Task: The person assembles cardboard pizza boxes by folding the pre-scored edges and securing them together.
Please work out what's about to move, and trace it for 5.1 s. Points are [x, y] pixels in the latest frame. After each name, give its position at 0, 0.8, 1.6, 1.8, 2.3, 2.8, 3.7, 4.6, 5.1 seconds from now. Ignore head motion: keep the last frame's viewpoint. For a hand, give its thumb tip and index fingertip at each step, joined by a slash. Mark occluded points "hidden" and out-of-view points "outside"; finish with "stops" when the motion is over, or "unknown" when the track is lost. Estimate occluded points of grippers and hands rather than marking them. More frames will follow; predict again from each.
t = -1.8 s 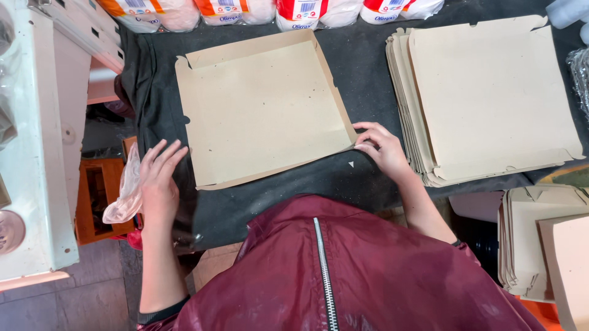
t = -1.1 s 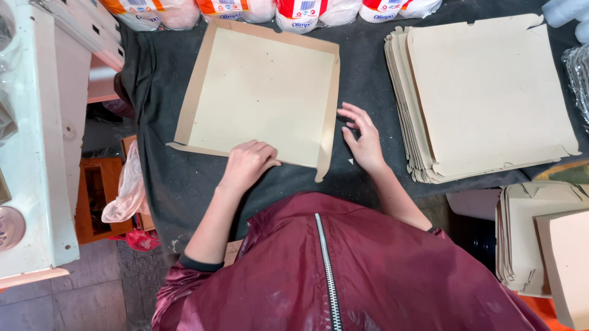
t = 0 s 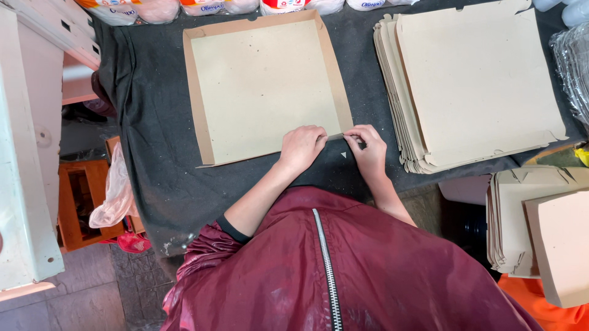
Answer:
brown cardboard pizza box tray: [267, 87] [266, 88] [266, 89] [266, 89] [265, 89] [272, 91] [229, 114] [242, 89] [243, 90]
left hand: [325, 136]/[322, 143] [328, 133]/[329, 137] [330, 134]/[329, 139] [331, 136]/[329, 139] [333, 136]/[328, 137] [225, 136]/[227, 137] [212, 191]/[206, 193] [305, 141]/[301, 144] [304, 145]/[302, 147]
right hand: [345, 136]/[346, 132] [350, 135]/[352, 134] [348, 135]/[360, 139] [346, 136]/[358, 140] [339, 139]/[348, 139] [352, 141]/[359, 135] [332, 130]/[327, 120] [339, 144]/[324, 132] [323, 147]/[323, 144]

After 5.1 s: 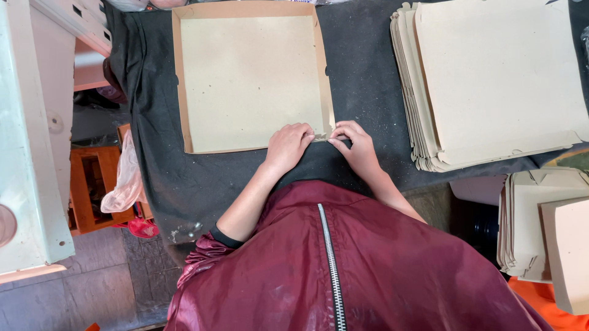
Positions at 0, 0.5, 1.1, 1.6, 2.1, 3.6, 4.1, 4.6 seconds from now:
brown cardboard pizza box tray: [252, 79] [250, 78] [250, 78] [249, 77] [248, 79] outside outside outside
left hand: [312, 137]/[311, 139] [311, 137]/[309, 137] [311, 140]/[309, 140] [196, 121]/[165, 105] [182, 135]/[176, 112] [230, 104]/[234, 95] [225, 107]/[229, 97] [224, 108]/[228, 97]
right hand: [332, 140]/[332, 137] [323, 141]/[325, 140] [324, 143]/[328, 140] [316, 125]/[329, 105] [316, 131]/[326, 105] outside/[588, 276] [538, 275]/[568, 268] [584, 228]/[584, 238]

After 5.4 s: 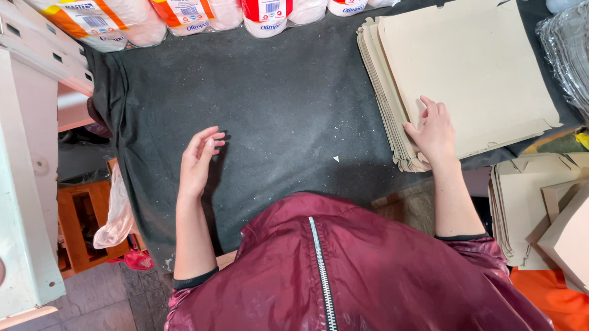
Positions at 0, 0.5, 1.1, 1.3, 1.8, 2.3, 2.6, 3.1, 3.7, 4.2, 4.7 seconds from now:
brown cardboard pizza box tray: [464, 78] [462, 71] [323, 97] [279, 106] [248, 118] [249, 116] [249, 113] stops
left hand: [210, 141]/[214, 127] [244, 144]/[250, 130] [270, 137]/[260, 119] [228, 149]/[225, 133] [216, 159]/[186, 133] [296, 176]/[301, 155] [293, 162]/[291, 164] [311, 158]/[309, 161] [318, 157]/[317, 160] stops
right hand: [406, 124]/[424, 97] [422, 105]/[417, 100] [290, 161]/[280, 141] [326, 141]/[319, 127] [327, 145]/[325, 130] [349, 136]/[348, 125] [359, 156]/[340, 143] [335, 156]/[334, 153] stops

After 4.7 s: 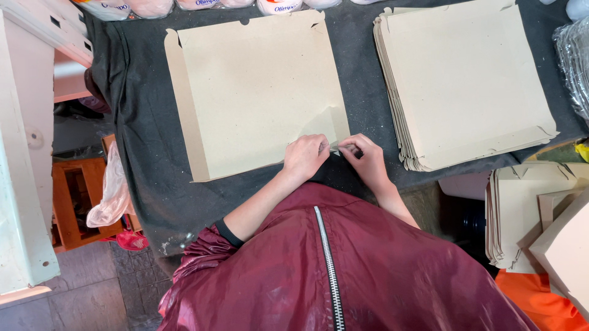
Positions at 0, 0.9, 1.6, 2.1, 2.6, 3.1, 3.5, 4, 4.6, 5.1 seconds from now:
brown cardboard pizza box tray: [257, 95] [257, 95] [256, 96] [246, 115] [217, 126] [217, 134] [215, 110] [249, 89] [255, 86] [256, 86]
left hand: [327, 148]/[323, 153] [326, 147]/[327, 146] [279, 166]/[278, 167] [159, 169]/[173, 151] [173, 208]/[179, 200] [178, 227]/[193, 225] [217, 212]/[210, 212] [309, 162]/[304, 164] [330, 144]/[326, 141] [326, 142]/[324, 143]
right hand: [342, 148]/[343, 143] [336, 149]/[341, 147] [337, 138]/[345, 125] [341, 147]/[330, 136] [312, 119]/[306, 114] [316, 116]/[310, 117] [303, 75]/[298, 74] [335, 86]/[335, 70] [342, 147]/[343, 143] [339, 138]/[344, 134]

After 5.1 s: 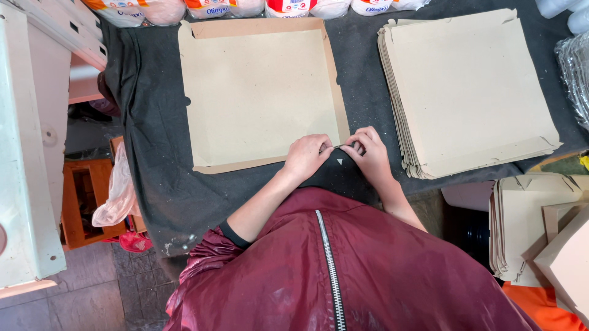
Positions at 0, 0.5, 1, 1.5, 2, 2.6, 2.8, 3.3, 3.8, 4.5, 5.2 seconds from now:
brown cardboard pizza box tray: [263, 95] [262, 94] [261, 93] [261, 94] [262, 91] [242, 127] [220, 124] [235, 97] [261, 91] stops
left hand: [330, 150]/[329, 151] [329, 148]/[329, 147] [329, 148]/[328, 148] [322, 153]/[325, 150] [239, 168]/[242, 164] [187, 213]/[181, 210] [208, 222]/[202, 218] [288, 175]/[284, 176] [320, 164]/[322, 152] [322, 150]/[321, 146] [322, 146]/[319, 149]
right hand: [343, 147]/[348, 143] [342, 145]/[348, 143] [339, 147]/[340, 146] [341, 147]/[344, 145] [344, 138]/[343, 134] [345, 145]/[341, 145] [331, 115]/[328, 112] [314, 139]/[301, 115] [347, 129]/[325, 116] [337, 148]/[333, 143] [335, 151]/[335, 147]

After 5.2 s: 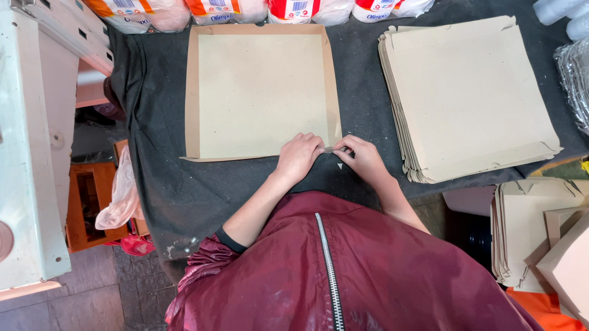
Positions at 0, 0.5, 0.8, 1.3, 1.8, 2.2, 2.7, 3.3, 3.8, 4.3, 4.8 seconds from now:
brown cardboard pizza box tray: [262, 94] [263, 94] [262, 93] [262, 92] [262, 91] [262, 91] [262, 91] [272, 102] [234, 120] [245, 103] [245, 107]
left hand: [323, 150]/[320, 152] [321, 151]/[317, 151] [321, 151]/[319, 150] [321, 148]/[321, 149] [318, 150]/[318, 150] [319, 151]/[318, 149] [315, 153]/[312, 153] [183, 161]/[205, 156] [244, 203]/[244, 201] [317, 147]/[312, 148] [316, 156]/[311, 159]
right hand: [336, 154]/[337, 151] [331, 153]/[333, 150] [328, 152]/[328, 149] [327, 149]/[331, 147] [329, 149]/[333, 150] [328, 148]/[334, 151] [328, 153]/[330, 146] [346, 151]/[340, 153] [330, 121]/[321, 108] [327, 131]/[317, 120] [337, 159]/[330, 149]

